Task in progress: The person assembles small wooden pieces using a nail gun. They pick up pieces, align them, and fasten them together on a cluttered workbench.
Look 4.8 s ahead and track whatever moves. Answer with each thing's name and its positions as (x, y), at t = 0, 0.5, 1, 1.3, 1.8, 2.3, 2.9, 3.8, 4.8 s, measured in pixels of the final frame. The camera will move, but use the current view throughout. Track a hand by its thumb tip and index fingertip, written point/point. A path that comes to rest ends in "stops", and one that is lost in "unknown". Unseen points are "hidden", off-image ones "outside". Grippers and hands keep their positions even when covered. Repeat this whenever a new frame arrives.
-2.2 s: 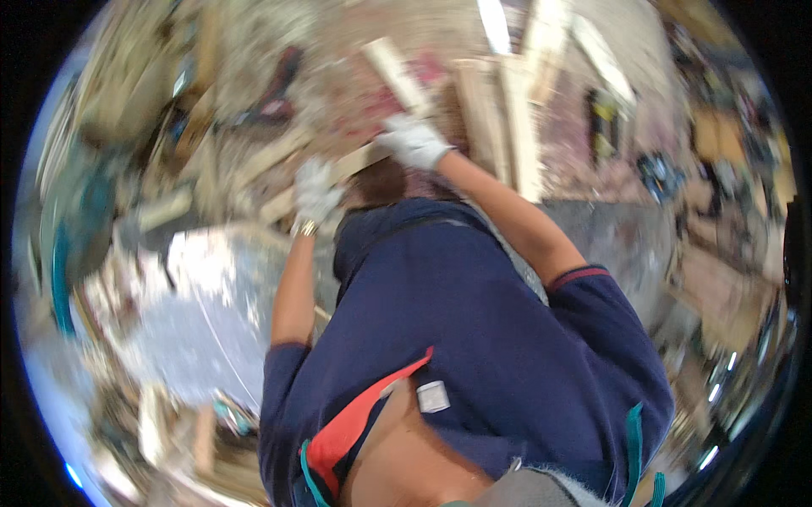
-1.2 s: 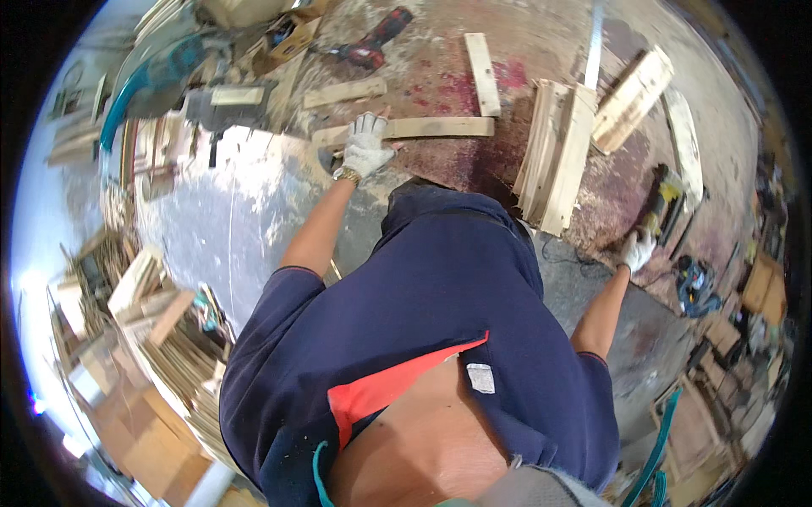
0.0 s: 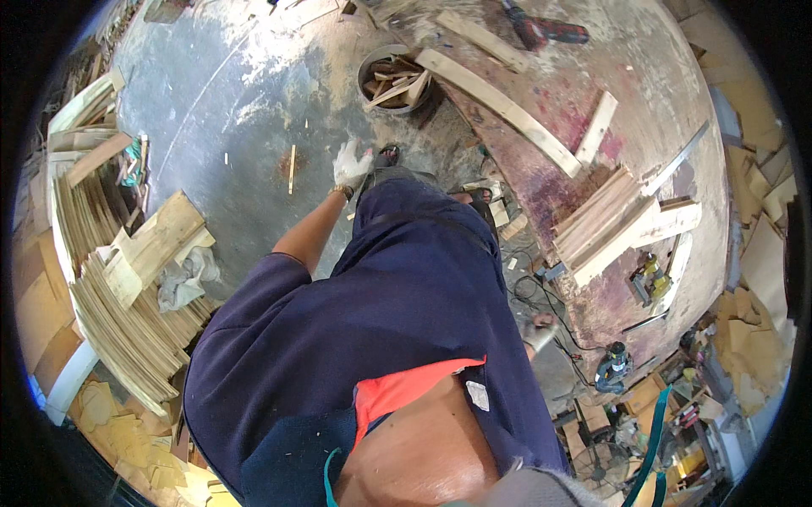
yellow nail gun with long magazine: hidden hidden hidden (434, 143) (288, 103) (97, 67) outside (545, 208) (524, 143)
air hose with metal coupler: (543, 324) hidden hidden hidden (361, 169) (245, 139) hidden hidden (489, 202)
left hand: (371, 150)/(358, 137) (418, 141)/(414, 124) (488, 136)/(491, 121) (423, 142)/(427, 131) (300, 91)/(300, 93) unknown
right hand: (556, 313)/(547, 321) (462, 309)/(456, 313) (475, 330)/(472, 324) (459, 306)/(457, 302) (371, 166)/(404, 118) (242, 154)/(247, 53) (323, 251)/(413, 127) (524, 199)/(531, 209) (513, 141)/(529, 142)

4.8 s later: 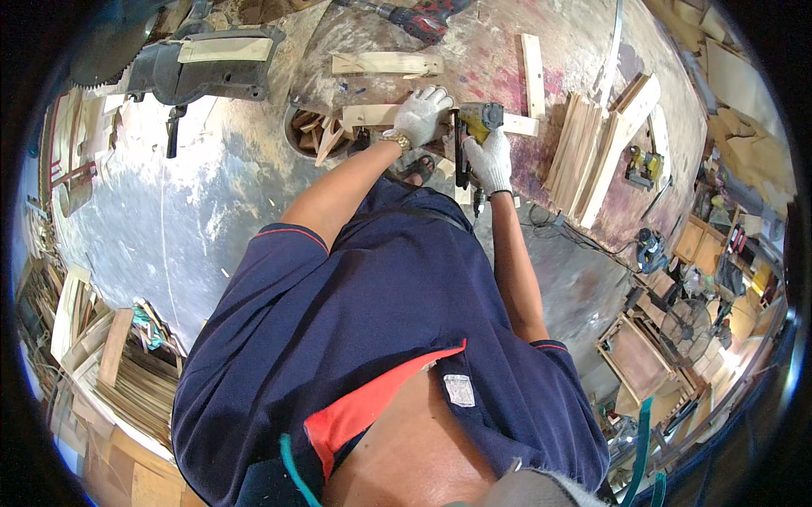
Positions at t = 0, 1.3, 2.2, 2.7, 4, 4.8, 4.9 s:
yellow nail gun with long magazine: (477, 132) (456, 138) (510, 162) (531, 178) (461, 136) (460, 123) (459, 123)
air hose with metal coupler: (478, 203) (484, 211) (487, 220) (484, 230) (453, 240) (463, 230) (462, 229)
left hand: (438, 124)/(450, 104) (442, 122)/(454, 104) (422, 125)/(430, 103) (423, 118)/(429, 100) (419, 142)/(429, 122) (417, 132)/(431, 122) (417, 132)/(432, 121)
right hand: (467, 138)/(479, 126) (466, 144)/(478, 125) (492, 156)/(504, 147) (499, 166)/(509, 159) (452, 161)/(469, 152) (457, 150)/(473, 138) (457, 149)/(473, 138)

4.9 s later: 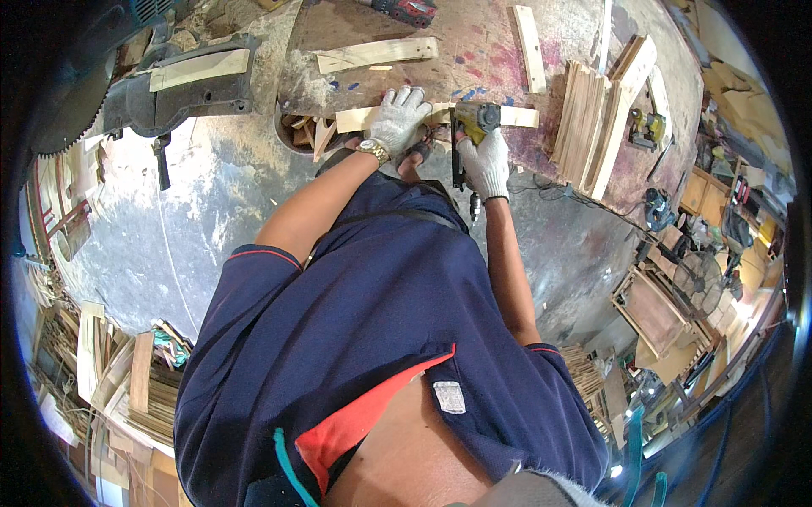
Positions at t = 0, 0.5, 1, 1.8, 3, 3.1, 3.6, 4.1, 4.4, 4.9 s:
long curved wooden strip: (439, 113) (439, 112) (399, 96) (373, 86) (491, 65) (491, 65) (490, 58) (496, 64) stops
yellow nail gun with long magazine: (476, 129) (480, 127) (554, 136) (557, 146) stops
short pale wooden piece: (529, 48) (529, 48) (529, 48) (532, 41) (432, 84) (406, 95) (336, 110) (345, 107) stops
air hose with metal coupler: (473, 208) (479, 202) (497, 192) (522, 177) hidden hidden hidden hidden hidden hidden
left hand: (417, 118)/(430, 104) (416, 118)/(426, 103) (403, 112)/(396, 87) (381, 107)/(370, 67) (445, 74)/(401, 29) (418, 78)/(378, 41) (358, 109)/(361, 84) (388, 97)/(384, 77) (396, 98)/(393, 73) (397, 98)/(392, 71)
right hand: (461, 134)/(475, 119) (467, 131)/(481, 121) (529, 131)/(559, 117) (524, 69)/(535, 72) (445, 130)/(430, 115) (428, 130)/(419, 111) (443, 73)/(439, 53) (434, 81)/(429, 57) stops

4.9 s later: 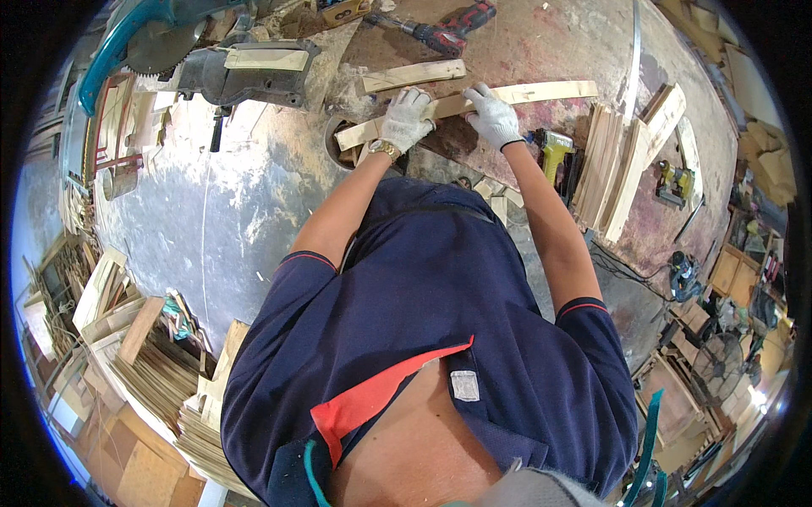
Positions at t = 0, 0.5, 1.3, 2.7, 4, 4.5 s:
long curved wooden strip: (513, 94) (508, 95) (504, 93) (500, 95) (511, 96) (529, 93)
yellow nail gun with long magazine: (556, 156) (556, 156) (505, 128) (432, 107) (440, 113) (502, 138)
short pale wooden piece: (384, 125) (383, 128) (385, 130) (388, 130) (388, 129) (437, 126)
air hose with metal coupler: hidden hidden (523, 210) hidden (493, 203) (513, 221)
left hand: (430, 123)/(428, 98) (435, 125)/(429, 101) (441, 127)/(436, 103) (443, 132)/(439, 91) (440, 125)/(439, 85) (443, 128)/(442, 114)
right hand: (469, 115)/(465, 93) (490, 112)/(501, 95) (506, 136)/(519, 139) (450, 122)/(462, 115) (453, 129)/(467, 118) (499, 143)/(508, 147)

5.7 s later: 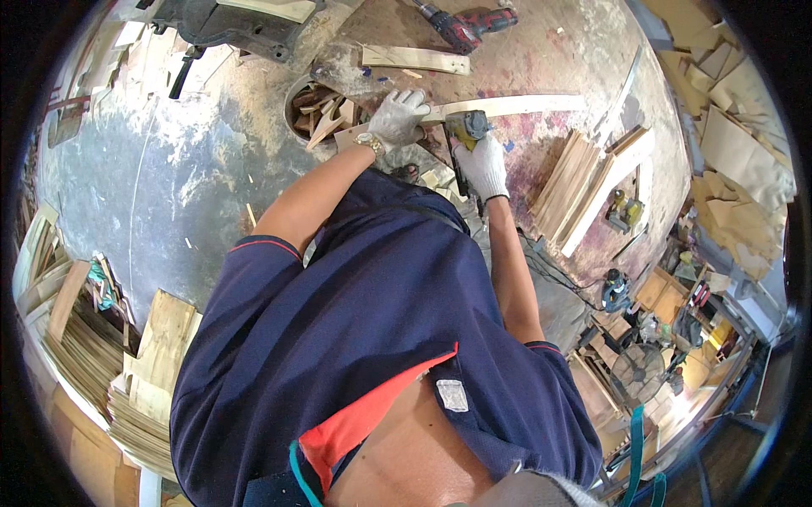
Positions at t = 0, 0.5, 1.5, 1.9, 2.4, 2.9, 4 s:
long curved wooden strip: (518, 104) (518, 100) (516, 100) (515, 101) (563, 105) stops
yellow nail gun with long magazine: (466, 134) (468, 124) (462, 114) (517, 157) (518, 158) (523, 169) (523, 169)
short pale wooden piece: (426, 114) (426, 107) (424, 104) (415, 116) (480, 110) stops
short wooden piece with splinter: (415, 58) (415, 58) (415, 58) (415, 58) (415, 54) (412, 67) (412, 96)
air hose with metal coupler: (481, 209) (478, 201) (476, 193) (489, 202) (503, 213) (516, 224) (516, 224)
left hand: (417, 129)/(431, 107) (418, 126)/(431, 103) (418, 127)/(427, 104) (380, 139)/(383, 112) (432, 87)/(433, 61) (396, 57)/(411, 63) (373, 80)/(398, 80)
right hand: (453, 140)/(465, 131) (452, 128)/(465, 122) (451, 120)/(465, 114) (501, 162)/(527, 146) (501, 169)/(523, 149) (439, 140)/(440, 131) (451, 105)/(445, 123)

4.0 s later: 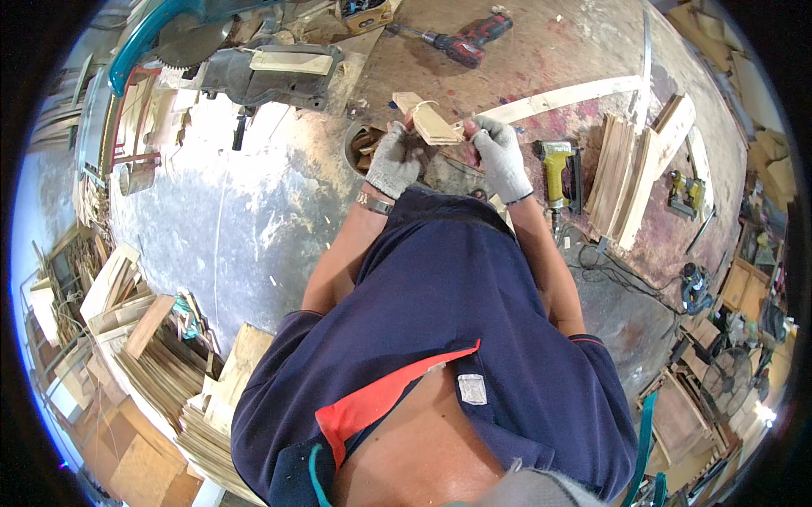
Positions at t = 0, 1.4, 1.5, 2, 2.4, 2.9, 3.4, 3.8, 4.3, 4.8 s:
short wooden piece with splinter: (426, 119) (433, 121) (439, 124) (388, 139) (400, 124) (403, 125) stops
left hand: (399, 114)/(422, 110) (414, 135)/(404, 131) (435, 146)/(393, 107) (408, 147)/(415, 126) (424, 132)/(429, 112) (430, 133)/(432, 112) (447, 132)/(445, 109) stops
right hand: (467, 119)/(467, 137) (467, 102)/(464, 107) (475, 103)/(473, 109) (472, 138)/(468, 118) (481, 124)/(473, 104) stops

